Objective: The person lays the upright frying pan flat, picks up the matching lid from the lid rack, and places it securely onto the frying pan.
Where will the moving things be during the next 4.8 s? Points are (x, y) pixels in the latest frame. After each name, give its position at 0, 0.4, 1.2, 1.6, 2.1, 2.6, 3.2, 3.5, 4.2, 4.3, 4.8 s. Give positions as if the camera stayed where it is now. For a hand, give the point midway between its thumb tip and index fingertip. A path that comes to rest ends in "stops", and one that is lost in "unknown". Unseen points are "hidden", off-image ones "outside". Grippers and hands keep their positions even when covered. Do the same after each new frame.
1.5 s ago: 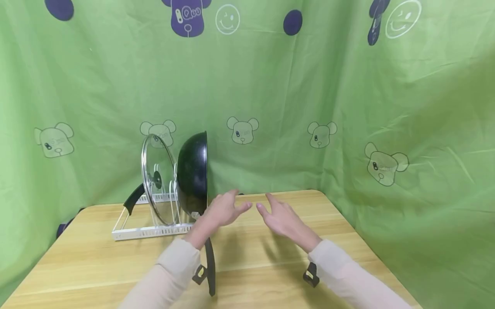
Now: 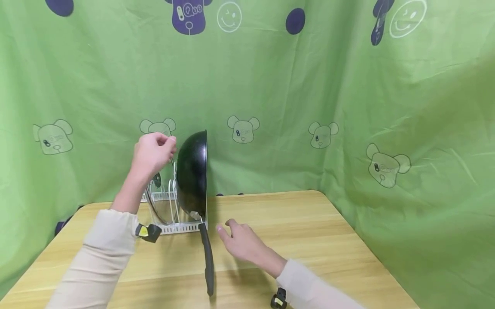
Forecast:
left hand: (188, 141) (148, 145) (155, 186) stops
right hand: (234, 223) (225, 229) (221, 232) (220, 232) (214, 233) (211, 232) stops

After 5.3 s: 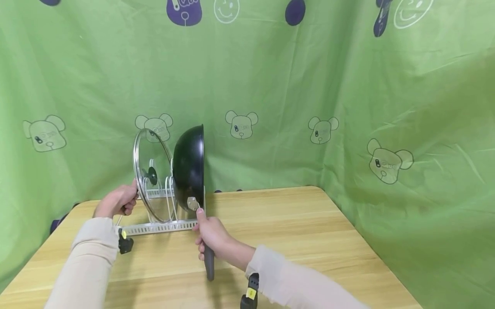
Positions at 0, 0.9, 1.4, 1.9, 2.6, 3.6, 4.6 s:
black frying pan: (189, 169) (189, 171) (189, 170) (189, 170) (188, 170) (190, 167) (192, 143)
right hand: (208, 217) (208, 217) (211, 214) (211, 215) (209, 213) (211, 208) (214, 185)

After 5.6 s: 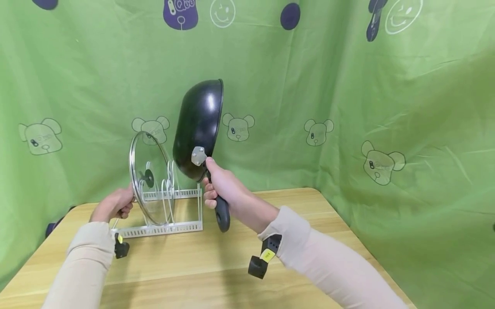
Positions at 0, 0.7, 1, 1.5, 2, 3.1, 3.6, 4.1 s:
black frying pan: (198, 130) (213, 122) (221, 123) (230, 125) (235, 132) (243, 158) (247, 170) (250, 177)
right hand: (220, 168) (234, 160) (242, 162) (245, 170) (258, 183) (269, 202) (272, 212) (275, 219)

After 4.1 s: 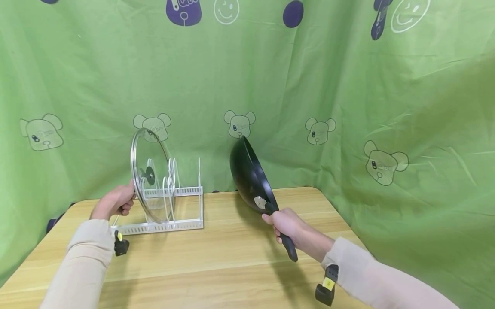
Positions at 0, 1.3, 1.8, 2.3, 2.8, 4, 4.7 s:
black frying pan: (252, 176) (254, 188) (252, 190) (250, 193) stops
right hand: (277, 218) (274, 231) (270, 238) (270, 244) (268, 247) (265, 244) (266, 235)

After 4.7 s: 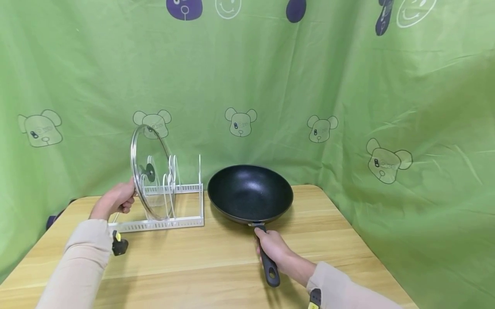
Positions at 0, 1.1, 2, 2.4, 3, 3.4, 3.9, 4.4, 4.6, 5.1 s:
glass lid with black handle: (152, 173) (152, 172) (154, 171) (159, 171) (160, 171) (158, 167) (155, 155) (153, 137) (153, 130) (164, 121)
left hand: (150, 183) (150, 183) (151, 180) (155, 179) (156, 178) (154, 174) (149, 163) (148, 147) (148, 141) (155, 129)

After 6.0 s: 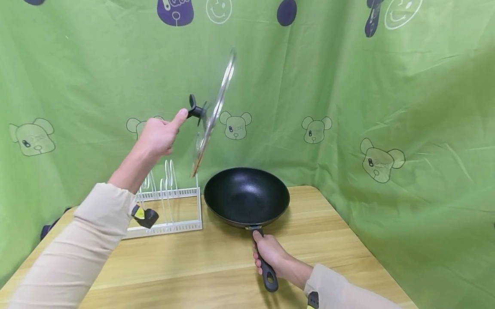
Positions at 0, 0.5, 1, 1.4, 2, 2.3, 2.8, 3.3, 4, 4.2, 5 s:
glass lid with black handle: (213, 115) (236, 123) (247, 142) (251, 152) (252, 171) (252, 178) (247, 186) (246, 193) stops
left hand: (192, 123) (217, 130) (233, 142) (243, 152) (252, 169) (254, 175) (253, 183) stops

